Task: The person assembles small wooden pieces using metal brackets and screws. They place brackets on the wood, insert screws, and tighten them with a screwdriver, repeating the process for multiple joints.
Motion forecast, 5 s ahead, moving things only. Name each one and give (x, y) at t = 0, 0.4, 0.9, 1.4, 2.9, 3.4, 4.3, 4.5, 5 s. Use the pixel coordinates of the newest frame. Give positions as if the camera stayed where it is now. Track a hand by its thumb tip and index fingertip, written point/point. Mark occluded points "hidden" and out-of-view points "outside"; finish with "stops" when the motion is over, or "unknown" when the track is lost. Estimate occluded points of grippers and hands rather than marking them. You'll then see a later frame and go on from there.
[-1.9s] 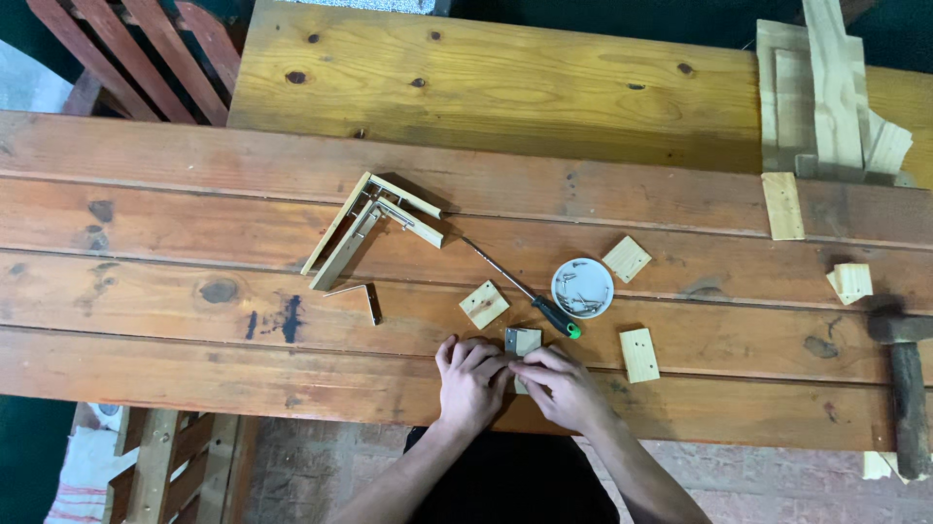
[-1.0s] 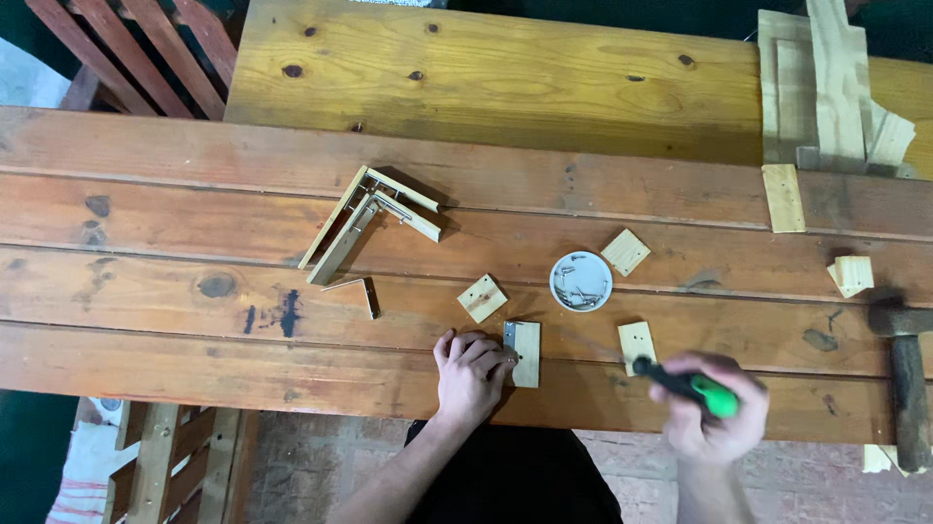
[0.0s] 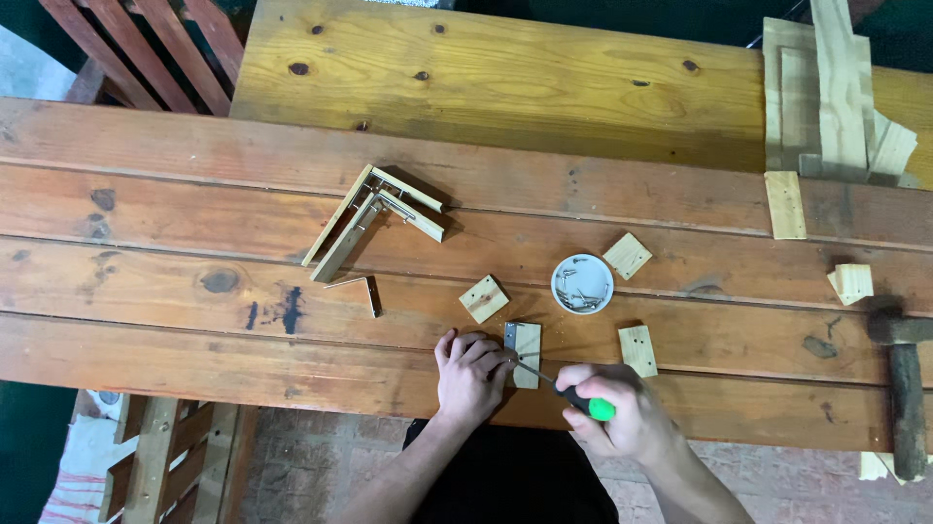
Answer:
right hand: (570, 408)/(586, 389) (564, 420)/(584, 402) (549, 425)/(571, 405) (560, 403)/(555, 380) (595, 404)/(586, 385) (565, 412)/(588, 385) (605, 406)/(592, 387) (585, 418)/(610, 397) (585, 422)/(579, 404)

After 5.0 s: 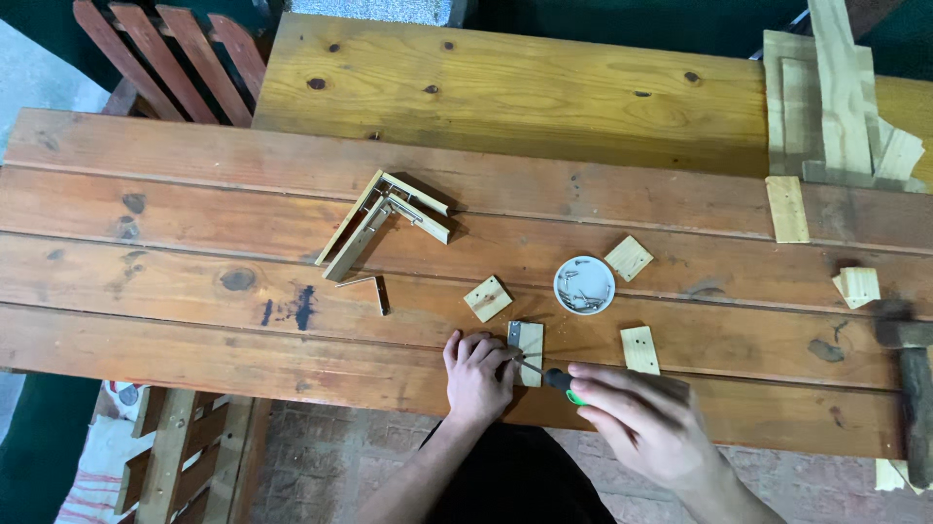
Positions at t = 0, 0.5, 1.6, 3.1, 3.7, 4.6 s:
screwdriver with black and green handle: (555, 378) (552, 376) (646, 395) (553, 326) stops
white dish of screws: (585, 285) (585, 285) (585, 285) (592, 284) (580, 295) (574, 301)
small metal screw: hidden hidden hidden hidden (569, 307) (523, 338)
left hand: (516, 356)/(516, 352) (514, 358)/(517, 355) (528, 343)/(507, 335) (523, 336)/(512, 335) (521, 340)/(511, 335) (511, 372)/(513, 344)
right hand: (581, 405)/(574, 386) (558, 401)/(567, 383) (693, 455)/(701, 435) (578, 310)/(583, 306) (570, 318)/(575, 313) (527, 350)/(523, 341)

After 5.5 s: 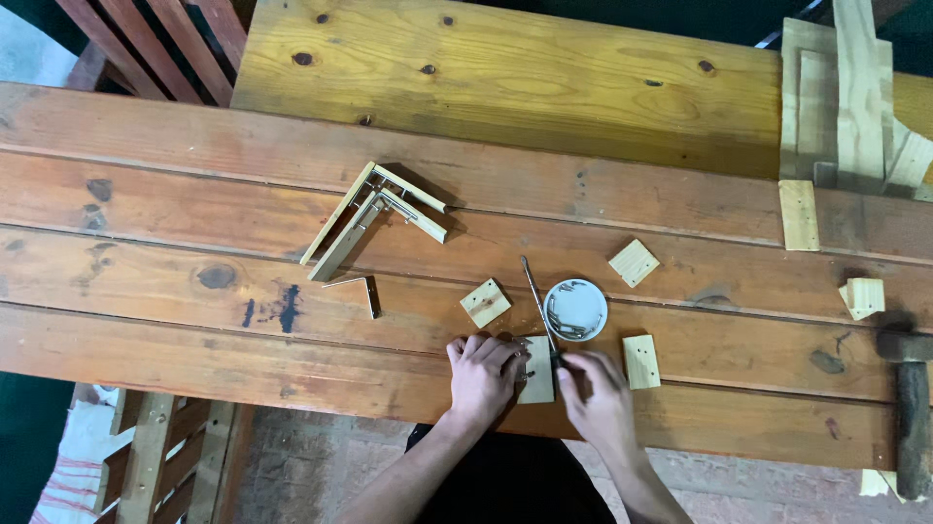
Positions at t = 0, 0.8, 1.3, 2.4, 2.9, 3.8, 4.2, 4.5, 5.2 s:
screwdriver with black and green handle: (551, 346) (682, 407) (591, 392) (585, 392) (569, 395) (566, 399) (571, 400) stops
right hand: (561, 375)/(563, 361) (728, 466)/(754, 438) (628, 428)/(625, 394) (610, 422)/(606, 386) (596, 415)/(587, 395) (572, 431)/(578, 412) (572, 435)/(593, 407) (615, 434)/(596, 403) (588, 425)/(609, 412)

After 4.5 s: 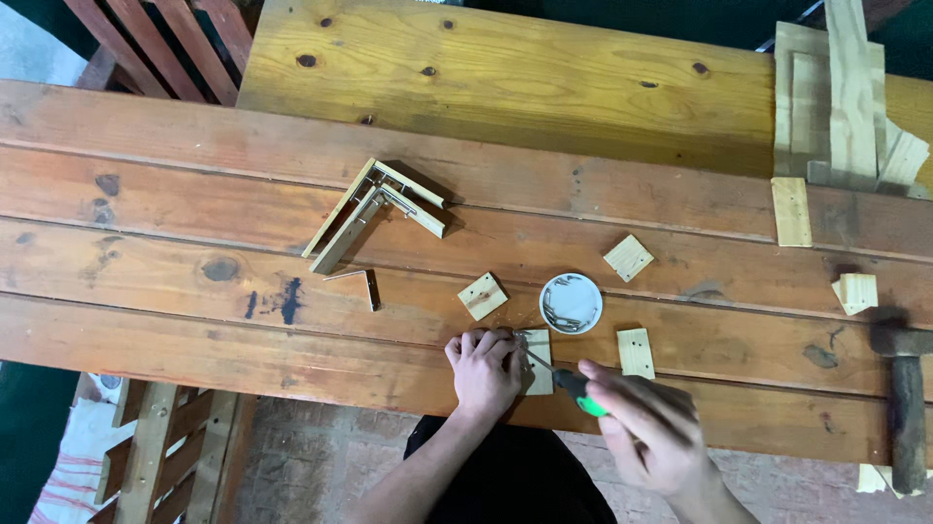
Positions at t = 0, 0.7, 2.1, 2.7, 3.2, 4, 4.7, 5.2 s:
right hand: (607, 415)/(588, 384) (581, 407)/(600, 393) (575, 392)/(592, 368) (560, 394)/(580, 377) (562, 396)/(582, 362) (578, 400)/(570, 371) (552, 404)/(579, 375) (559, 389)/(593, 362)

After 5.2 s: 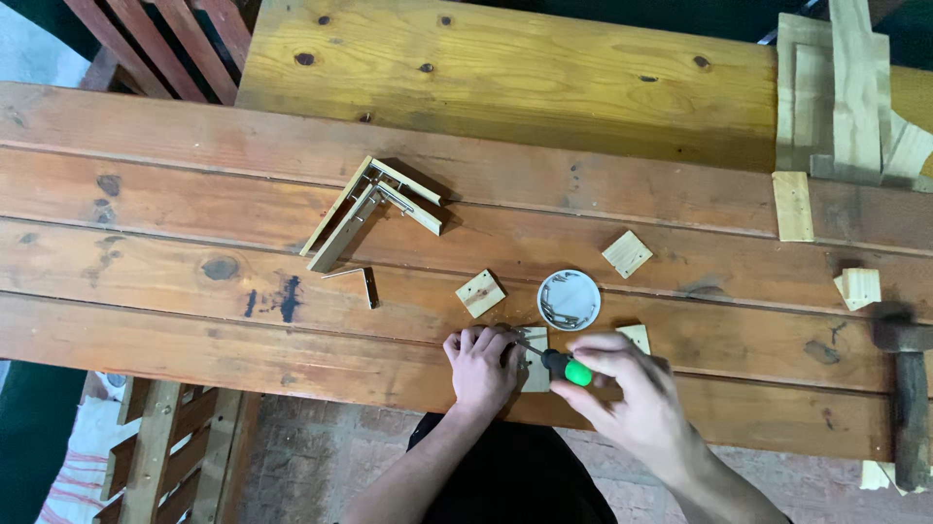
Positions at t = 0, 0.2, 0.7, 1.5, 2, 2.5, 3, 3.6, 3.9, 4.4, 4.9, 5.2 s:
screwdriver with black and green handle: (554, 361) (574, 362) (623, 403) (539, 356) (545, 351) stops
rectangular drilled wooden block: (532, 360) (532, 361) (509, 355) (480, 374) (518, 368) (500, 313) (446, 298) (462, 290) (488, 306) (519, 302) (498, 303) (499, 305)
metal L-bracket: hidden hidden hidden (503, 335) (511, 324) (518, 314) (461, 334) (484, 312) (497, 323) (510, 327) (500, 329) (503, 330)
small drilled wooden block with a dark knot: (480, 294) (480, 294) (480, 294) (480, 294) (480, 294) (480, 294) (480, 294) (486, 326) (481, 338) (483, 331) stops
left hand: (518, 344)/(515, 340) (519, 345)/(519, 340) (499, 342)/(499, 334) (488, 347)/(488, 337) (525, 377)/(513, 360) (459, 282)/(486, 293) (464, 319)/(466, 306) (470, 296)/(466, 283) (487, 305)/(493, 295) (484, 359)/(476, 316) (500, 360)/(482, 330) (492, 351)/(483, 329)
right hand: (553, 385)/(587, 358) (594, 384)/(614, 355) (676, 457)/(694, 442) (542, 420)/(549, 415) (530, 369)/(526, 361) (511, 335)/(507, 330) (497, 327)/(491, 317) (483, 358)/(498, 334) (510, 321)/(518, 292) (527, 314)/(531, 310) (506, 309)/(503, 301) (507, 312)/(499, 300)

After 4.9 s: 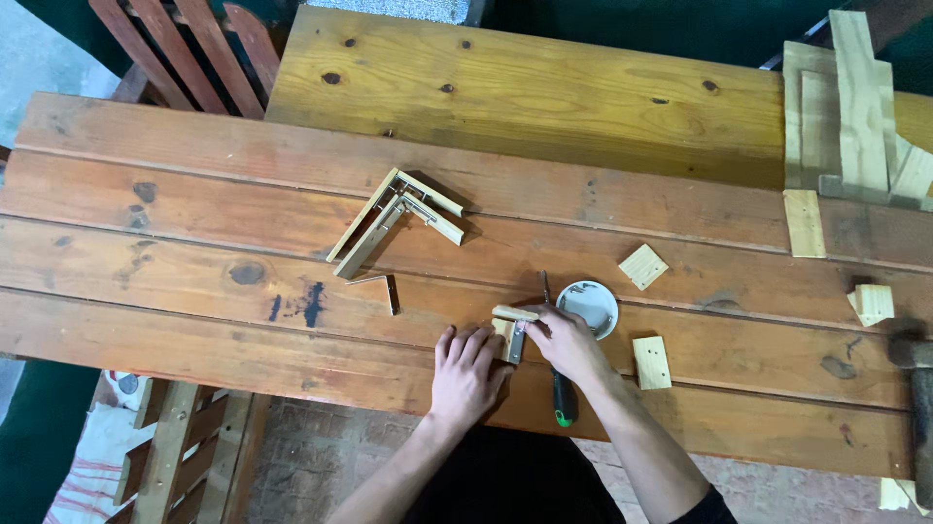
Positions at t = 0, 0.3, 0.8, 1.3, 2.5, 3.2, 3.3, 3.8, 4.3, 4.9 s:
left hand: (517, 370)/(501, 339) (509, 360)/(501, 338) (510, 365)/(502, 341) (508, 358)/(503, 340) (517, 357)/(517, 355) (521, 357)/(521, 352) (522, 356)/(521, 352) (523, 359)/(521, 356) (525, 357)/(525, 350) (531, 352)/(527, 347)
right hand: (525, 320)/(521, 311) (525, 322)/(518, 310) (526, 321)/(519, 311) (525, 319)/(518, 310) (525, 324)/(518, 313) (524, 325)/(517, 309) (524, 324)/(517, 310) (556, 344)/(559, 322) (588, 316)/(592, 307) (578, 309)/(581, 302)

